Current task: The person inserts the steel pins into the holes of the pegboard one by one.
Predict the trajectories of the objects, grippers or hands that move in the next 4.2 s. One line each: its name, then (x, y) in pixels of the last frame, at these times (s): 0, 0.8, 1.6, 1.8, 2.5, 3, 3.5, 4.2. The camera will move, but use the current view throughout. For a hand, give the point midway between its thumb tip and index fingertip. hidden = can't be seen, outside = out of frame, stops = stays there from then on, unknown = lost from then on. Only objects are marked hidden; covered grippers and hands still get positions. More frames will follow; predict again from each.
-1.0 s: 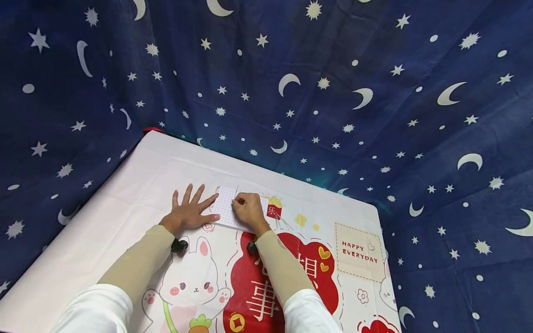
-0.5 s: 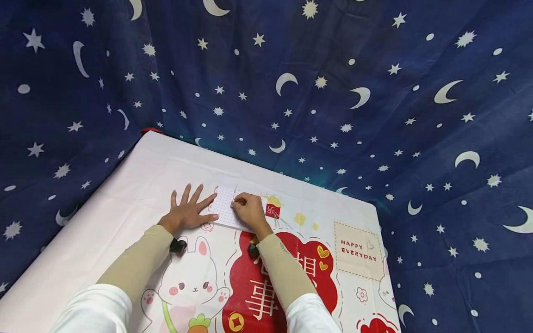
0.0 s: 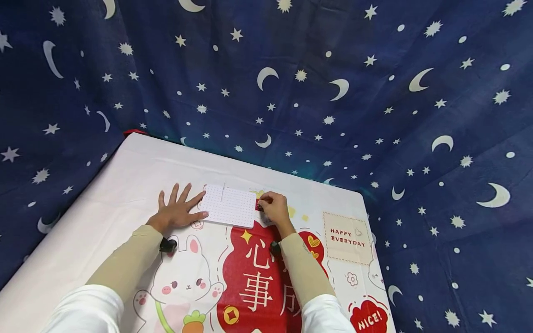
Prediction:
thin steel pin: hidden (272, 213) (271, 213) (270, 213) (264, 207) (251, 202) (242, 200) (224, 201)
right hand: (260, 200) (274, 214) (274, 214) (274, 213) (265, 208) (252, 203) (242, 199) (225, 200)

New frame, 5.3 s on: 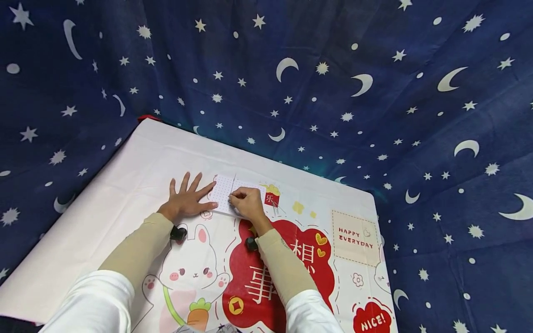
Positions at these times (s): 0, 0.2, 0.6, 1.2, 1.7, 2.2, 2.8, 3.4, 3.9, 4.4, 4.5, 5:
right hand: (230, 198) (230, 198) (230, 197) (229, 198) (229, 200) (230, 202) (230, 200) (274, 198) (283, 207) (285, 208) (285, 208) (282, 204)

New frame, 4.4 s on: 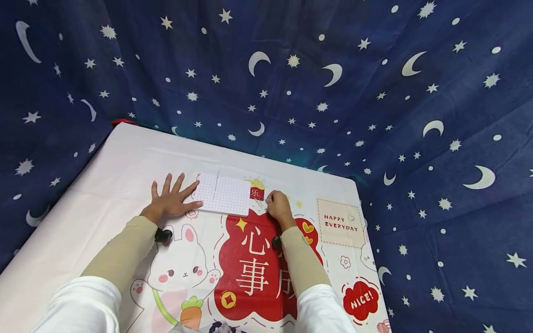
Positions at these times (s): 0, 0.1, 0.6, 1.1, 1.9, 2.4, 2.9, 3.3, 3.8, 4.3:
thin steel pin: (267, 201) (268, 201) (265, 200) (252, 190) (240, 184) (233, 180) (237, 176) (230, 178) stops
right hand: (269, 201) (269, 201) (266, 198) (254, 191) (240, 184) (234, 178) (238, 173) (231, 177) stops

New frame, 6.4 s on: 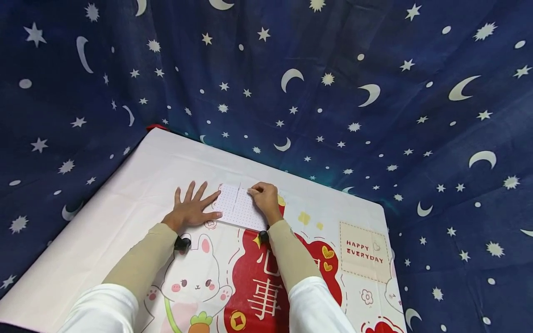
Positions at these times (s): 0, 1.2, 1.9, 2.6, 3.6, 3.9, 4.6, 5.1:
thin steel pin: hidden hidden (280, 218) (279, 218) (281, 217) (281, 217) (272, 209) (264, 202)
right hand: (250, 191) (281, 207) (280, 219) (281, 219) (282, 218) (282, 218) (274, 207) (266, 202)

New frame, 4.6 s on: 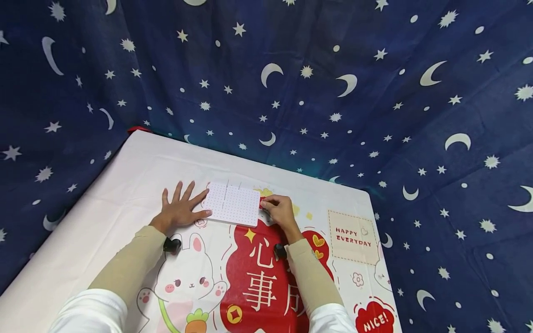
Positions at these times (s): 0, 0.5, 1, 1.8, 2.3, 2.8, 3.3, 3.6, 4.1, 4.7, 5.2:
thin steel pin: (261, 203) (252, 198) (245, 194) (240, 193) stops
right hand: (263, 202) (254, 198) (246, 194) (242, 192) (239, 190) (238, 191) (238, 192) (237, 193) (237, 193) (242, 194) (267, 204)

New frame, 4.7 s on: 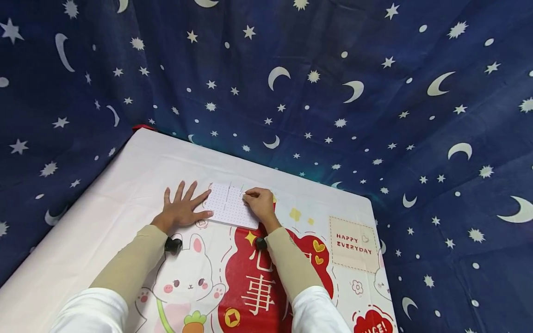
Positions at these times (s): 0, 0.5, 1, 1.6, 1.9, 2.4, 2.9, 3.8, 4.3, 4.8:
thin steel pin: hidden hidden hidden (273, 215) (274, 214) (274, 212) (274, 212) (270, 209) (263, 202) (255, 199)
right hand: (244, 195) (270, 207) (288, 219) (274, 215) (275, 217) (274, 215) (275, 215) (272, 208) (265, 203) (255, 199)

